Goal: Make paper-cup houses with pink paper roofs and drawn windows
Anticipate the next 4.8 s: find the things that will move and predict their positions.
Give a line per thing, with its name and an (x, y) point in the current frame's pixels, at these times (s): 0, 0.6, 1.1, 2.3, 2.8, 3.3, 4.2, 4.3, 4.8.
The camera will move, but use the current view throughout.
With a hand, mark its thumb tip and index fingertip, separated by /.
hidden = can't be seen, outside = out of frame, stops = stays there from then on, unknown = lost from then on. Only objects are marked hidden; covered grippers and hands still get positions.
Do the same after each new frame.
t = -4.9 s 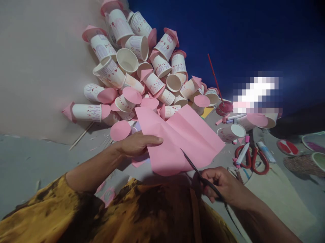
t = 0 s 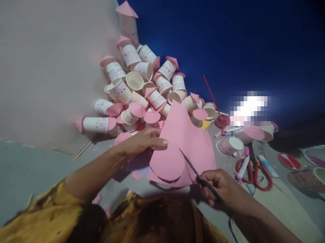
pink paper sheet: (185, 147) (185, 145) (185, 146) (185, 151) (186, 151) (188, 159) (190, 164) stops
left hand: (172, 145)/(173, 145) (173, 153)/(171, 145) (173, 154)/(173, 144) (170, 157)/(172, 148) (170, 157)/(170, 149) (169, 160)/(171, 153) (169, 162)/(172, 156) stops
right hand: (194, 194)/(206, 197) (190, 188)/(199, 192) (193, 188)/(201, 193) (191, 192)/(200, 196) (198, 190)/(201, 198) (190, 194)/(200, 197) (194, 196)/(198, 199) (193, 196)/(200, 199) (193, 195)/(203, 198)

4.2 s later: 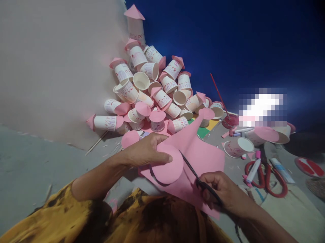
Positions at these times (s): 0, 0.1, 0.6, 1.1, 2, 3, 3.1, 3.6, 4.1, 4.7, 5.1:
pink paper sheet: (194, 163) (194, 163) (195, 162) (195, 165) (196, 166) (196, 170) stops
pink paper circle: (168, 165) (168, 165) (169, 164) (169, 166) (169, 165) (169, 167) (169, 166) (169, 168) (173, 155) (175, 160) (174, 161)
left hand: (172, 161)/(176, 154) (173, 160)/(176, 154) (174, 159)/(176, 154) (174, 161)/(176, 154) (174, 160)/(175, 153) (174, 164)/(173, 159) (173, 164)/(175, 159) (173, 166)/(177, 162) (180, 150)/(174, 150) (183, 150)/(176, 155) (182, 151)/(176, 155)

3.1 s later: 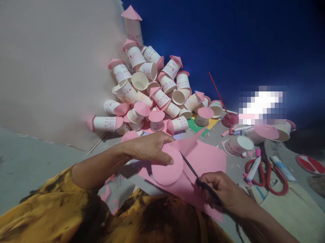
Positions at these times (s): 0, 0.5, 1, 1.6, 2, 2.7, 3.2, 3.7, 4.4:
pink paper circle: (168, 166) (168, 167) (172, 155) (174, 160) (173, 160) (172, 163) (172, 164) stops
left hand: (172, 164)/(174, 159) (172, 166)/(176, 161) (179, 150)/(173, 150) (182, 149)/(175, 155) (181, 151)/(175, 155) (179, 154)/(175, 158) (180, 155)/(176, 158) (179, 157)/(175, 158) (179, 158)/(171, 160)
right hand: (202, 195)/(206, 200) (200, 195)/(206, 200) (196, 189)/(207, 194) (199, 191)/(204, 195) (197, 190)/(207, 197) (204, 191)/(205, 198) (201, 194)/(206, 200) (206, 193)/(205, 200) (196, 197)/(206, 200)

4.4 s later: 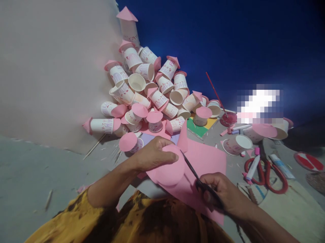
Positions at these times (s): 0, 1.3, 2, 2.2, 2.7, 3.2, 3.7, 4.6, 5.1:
black-handled scissors: (199, 180) (198, 181) (198, 182) (197, 183) (197, 183) (197, 181) (198, 181) (216, 160) (230, 152)
pink paper circle: (169, 167) (167, 170) (165, 171) (165, 172) (164, 171) (163, 170) (164, 169) (190, 163) (209, 153)
left hand: (177, 159)/(169, 161) (177, 165)/(171, 164) (174, 166)/(173, 167) (173, 169)/(178, 170) (172, 170)/(179, 173) (173, 169)/(175, 171) (174, 169)/(177, 171) (184, 140)/(166, 157) (205, 138)/(200, 151)
right hand: (195, 198)/(206, 201) (195, 198)/(207, 202) (196, 199)/(210, 204) (197, 201)/(209, 204) (199, 200)/(209, 204) (196, 198)/(209, 203) (195, 193)/(209, 200) (215, 173)/(201, 168) (215, 158)/(220, 159)

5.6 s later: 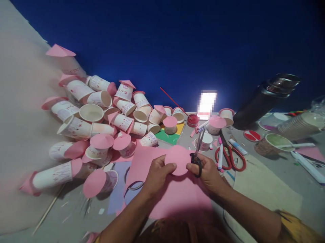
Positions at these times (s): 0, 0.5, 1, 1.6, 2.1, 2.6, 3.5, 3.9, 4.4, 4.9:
black-handled scissors: (197, 155) (188, 158) (185, 165) (184, 168) (184, 170) (184, 173) (184, 173) (183, 174) (192, 160) (203, 156)
pink paper circle: (178, 161) (170, 160) (162, 161) (162, 162) (160, 163) (158, 166) (158, 168) (158, 169) (175, 178) (175, 165)
left hand: (181, 165)/(180, 164) (175, 156)/(172, 151) (167, 156)/(164, 149) (167, 158)/(163, 151) (165, 160)/(162, 153) (162, 164)/(161, 156) (164, 166)/(162, 158) (164, 167)/(162, 160) (180, 175)/(178, 169) (174, 166)/(174, 164)
right hand: (186, 164)/(189, 163) (183, 167)/(185, 171) (184, 175)/(187, 182) (185, 179)/(189, 185) (186, 181)/(192, 186) (182, 185)/(194, 188) (183, 185)/(193, 188) (182, 187)/(193, 189) (181, 177)/(185, 168) (188, 164)/(188, 155)

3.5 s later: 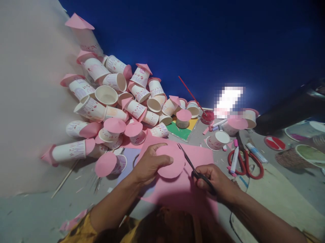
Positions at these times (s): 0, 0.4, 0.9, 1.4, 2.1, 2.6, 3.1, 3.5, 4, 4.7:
black-handled scissors: (195, 171) (194, 172) (205, 159) (219, 157) (206, 164) (206, 158) (205, 157) (204, 157) (203, 158) (212, 157)
pink paper circle: (170, 161) (169, 162) (185, 174) (186, 161) (187, 160) (188, 161) (189, 162) (189, 162) (188, 163) (191, 160)
left hand: (176, 160)/(175, 152) (176, 161)/(174, 153) (192, 172)/(189, 166) (186, 162)/(185, 160) (194, 170)/(192, 160) (191, 164)/(189, 167) (193, 164)/(190, 169) (192, 164)/(189, 170) (192, 165)/(189, 169) (191, 167)/(183, 168)
right hand: (196, 184)/(202, 187) (194, 185)/(202, 188) (192, 175)/(196, 166) (200, 162)/(201, 153) (196, 169)/(198, 164) (192, 166)/(197, 159) (193, 165)/(197, 160) (192, 164)/(197, 160) (192, 167)/(197, 162) (197, 163)/(202, 159)

